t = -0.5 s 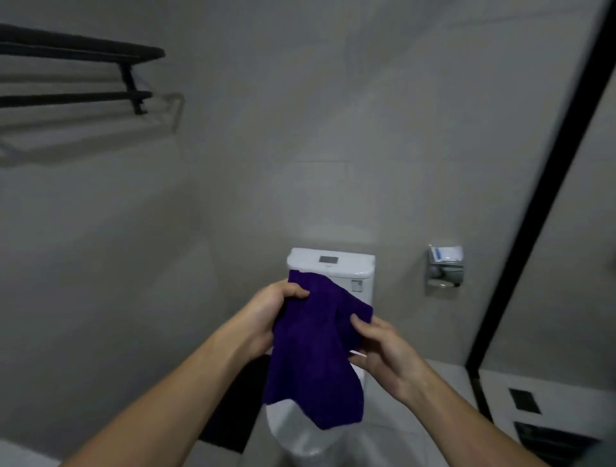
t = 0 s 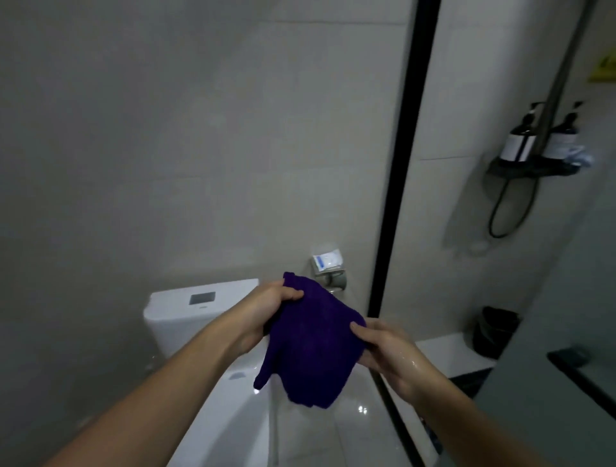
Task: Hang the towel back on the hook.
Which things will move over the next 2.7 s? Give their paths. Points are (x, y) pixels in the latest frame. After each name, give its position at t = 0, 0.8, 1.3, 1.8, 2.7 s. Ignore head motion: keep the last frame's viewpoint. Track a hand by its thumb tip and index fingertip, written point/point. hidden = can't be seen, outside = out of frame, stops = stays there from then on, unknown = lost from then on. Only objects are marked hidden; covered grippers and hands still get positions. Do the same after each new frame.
purple towel: (312, 340) (415, 239) (492, 209) outside outside
left hand: (301, 296)/(310, 291) (426, 223)/(425, 224) (500, 196)/(500, 198) outside outside
right hand: (350, 329)/(346, 326) (433, 214)/(436, 213) (513, 185)/(513, 189) outside outside

